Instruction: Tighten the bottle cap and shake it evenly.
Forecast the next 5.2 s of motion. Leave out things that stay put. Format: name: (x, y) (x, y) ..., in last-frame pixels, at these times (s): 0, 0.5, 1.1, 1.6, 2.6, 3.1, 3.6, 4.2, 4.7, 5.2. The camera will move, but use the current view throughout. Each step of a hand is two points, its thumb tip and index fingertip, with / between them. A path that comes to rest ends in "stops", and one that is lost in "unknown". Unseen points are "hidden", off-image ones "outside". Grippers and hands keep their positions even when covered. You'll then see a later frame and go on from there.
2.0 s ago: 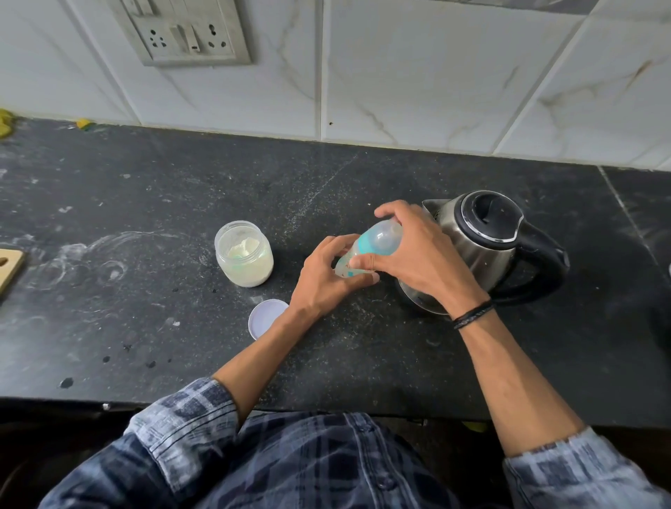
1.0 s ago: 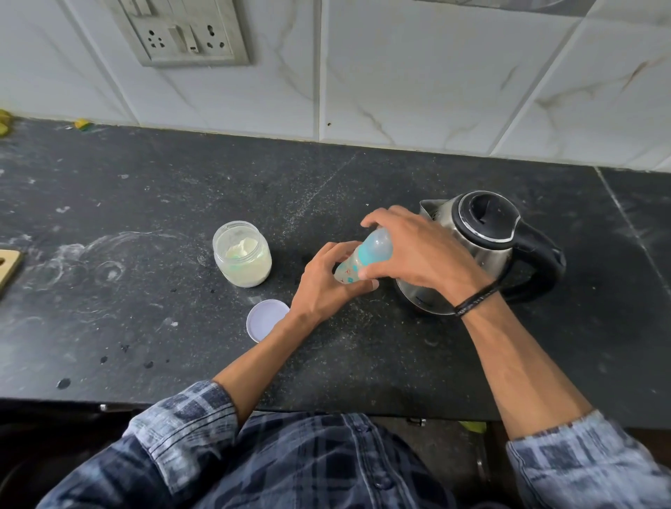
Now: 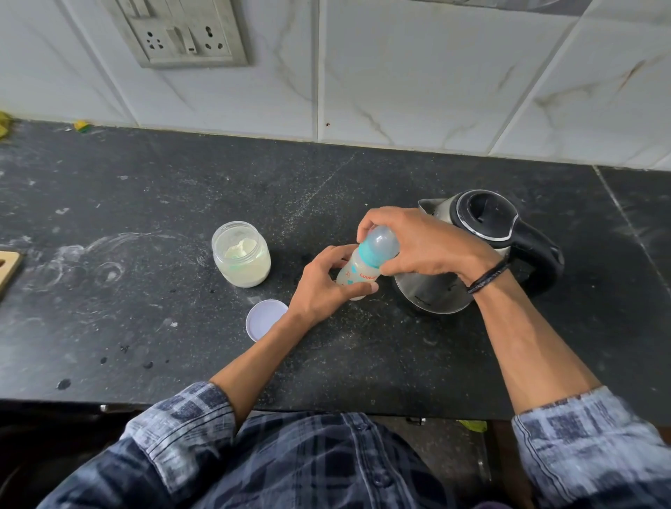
baby bottle with teal collar and clear cap: (366, 259) (359, 255) (358, 253) (359, 253) (359, 246) stops
left hand: (375, 286)/(364, 251) (375, 283)/(360, 245) (372, 278)/(356, 242) (371, 277)/(357, 243) (371, 272)/(355, 236) (370, 265)/(349, 231) (369, 265)/(349, 232) (373, 271)/(356, 236) (369, 266)/(353, 233) (371, 273)/(354, 250)
right hand: (383, 271)/(362, 243) (365, 270)/(367, 241) (364, 259)/(367, 234) (344, 256)/(365, 231) (357, 266)/(358, 216) (349, 256)/(365, 224) (343, 250)/(362, 230) (346, 252)/(360, 234) (344, 249)/(352, 228) (343, 249)/(351, 234)

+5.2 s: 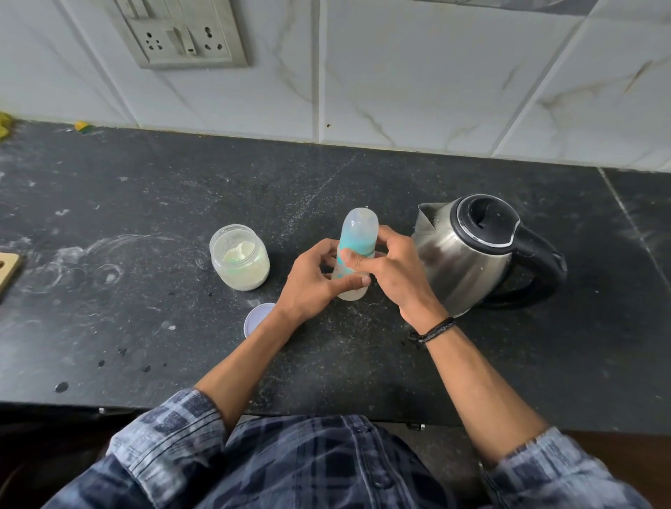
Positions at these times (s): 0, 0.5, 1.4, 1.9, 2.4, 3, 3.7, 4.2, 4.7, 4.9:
baby bottle with teal collar and clear cap: (355, 252) (358, 251) (355, 250) (365, 236) (374, 191) (363, 199) (354, 198) (414, 167) (425, 174) (387, 187)
left hand: (369, 279)/(352, 254) (372, 274)/(351, 254) (367, 276)/(348, 248) (364, 293)/(345, 243) (354, 340)/(348, 285) (356, 328)/(348, 283) (355, 322)/(350, 282) (355, 318)/(351, 282) stops
right hand: (341, 254)/(350, 238) (342, 249)/(354, 239) (336, 262)/(350, 237) (348, 249)/(367, 225) (358, 197)/(364, 186) (342, 204)/(353, 194) (334, 200)/(346, 191) (388, 165)/(391, 156) (391, 176)/(404, 160) (359, 186)/(371, 173)

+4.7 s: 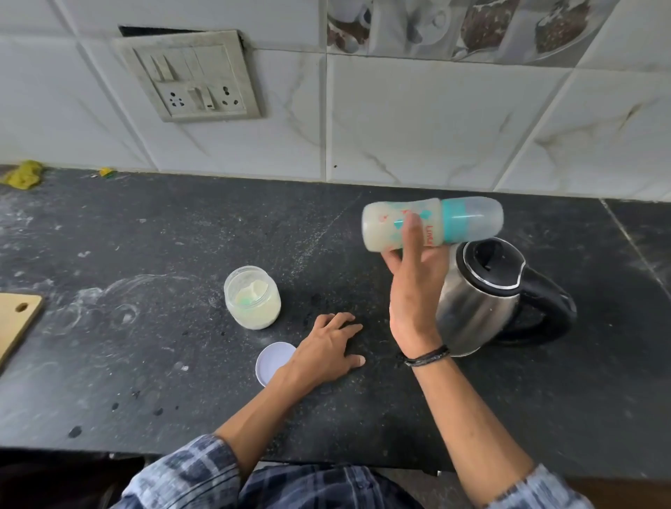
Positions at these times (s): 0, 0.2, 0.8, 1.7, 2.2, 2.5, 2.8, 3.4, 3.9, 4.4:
baby bottle with teal collar and clear cap: (430, 222) (394, 234) (414, 222) (431, 216) (433, 212) (435, 201) (426, 206) (411, 214) (434, 217) (403, 231)
right hand: (398, 224)/(409, 209) (368, 235)/(379, 221) (391, 226)/(399, 212) (401, 217)/(409, 203) (403, 212)/(406, 203) (408, 201)/(408, 194) (399, 211)/(402, 200) (388, 220)/(392, 209) (401, 217)/(413, 206) (375, 231)/(389, 219)

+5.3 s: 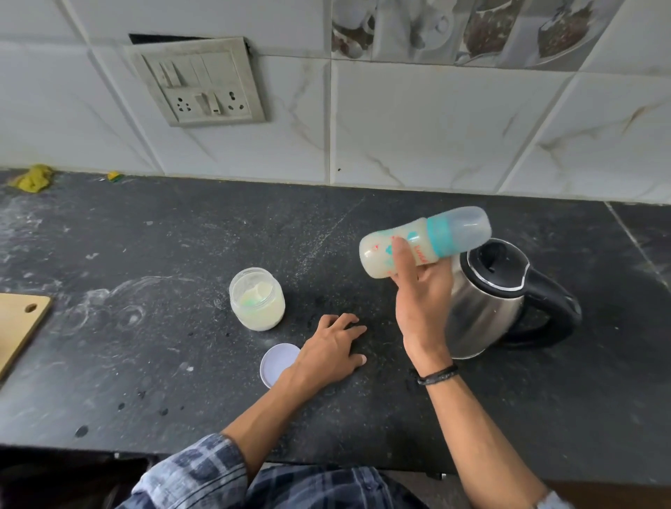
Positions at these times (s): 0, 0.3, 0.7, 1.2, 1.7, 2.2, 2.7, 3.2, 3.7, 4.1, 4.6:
baby bottle with teal collar and clear cap: (424, 241) (426, 242) (390, 252) (391, 249) (420, 253) (428, 240) (402, 252) (445, 220) (425, 246) (400, 260) (386, 250)
right hand: (390, 243)/(404, 229) (393, 243)/(409, 226) (367, 255)/(383, 244) (369, 253)/(386, 243) (381, 253)/(401, 243) (395, 241)/(408, 225) (396, 249)/(394, 242) (417, 225)/(428, 215) (388, 253)/(405, 238) (374, 262)/(393, 245) (364, 260)/(377, 242)

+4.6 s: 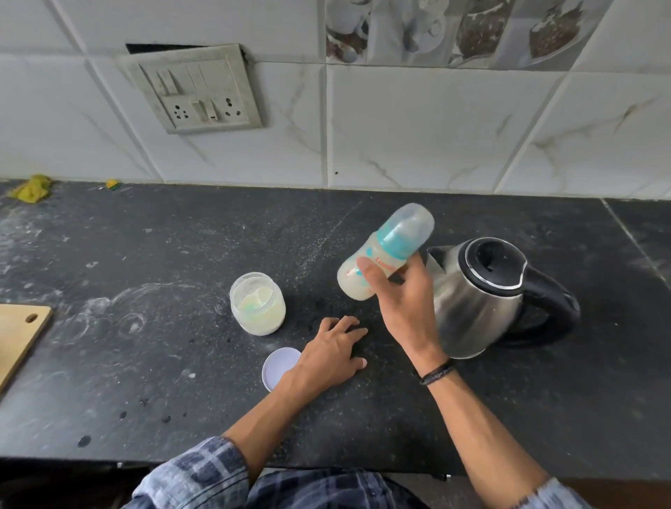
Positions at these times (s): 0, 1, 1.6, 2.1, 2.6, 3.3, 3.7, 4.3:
baby bottle with teal collar and clear cap: (385, 251) (395, 239) (387, 246) (397, 238) (399, 230) (411, 229) (380, 245) (396, 240)
right hand: (363, 262)/(376, 244) (383, 233)/(386, 226) (383, 237)/(381, 233) (392, 227)/(386, 226) (393, 220)/(386, 220) (397, 229)/(392, 223) (377, 241)/(370, 237) (383, 235)/(381, 230)

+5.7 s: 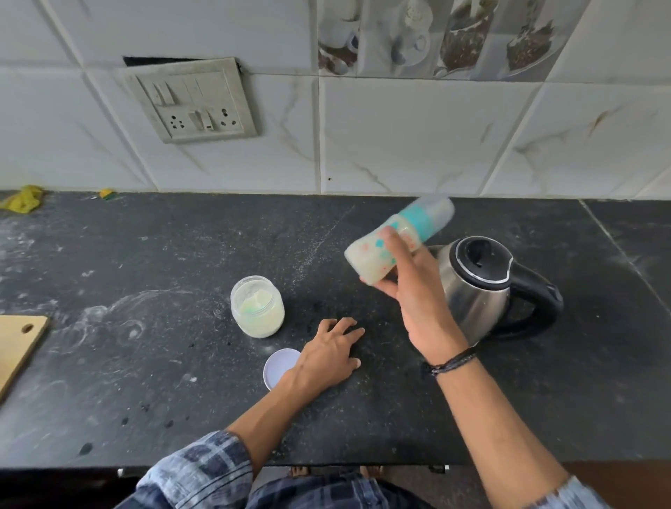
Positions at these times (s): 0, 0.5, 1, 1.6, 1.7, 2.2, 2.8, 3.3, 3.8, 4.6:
baby bottle with teal collar and clear cap: (398, 238) (406, 239) (403, 234) (405, 232) (378, 252) (409, 241) (378, 255) (388, 248) (400, 239) (375, 254)
right hand: (382, 235)/(381, 231) (394, 236)/(388, 233) (393, 232)/(386, 226) (394, 231)/(386, 229) (369, 248)/(368, 246) (392, 239)/(392, 237) (368, 257)/(366, 250) (376, 254)/(371, 247) (385, 248)/(378, 239) (355, 262)/(358, 254)

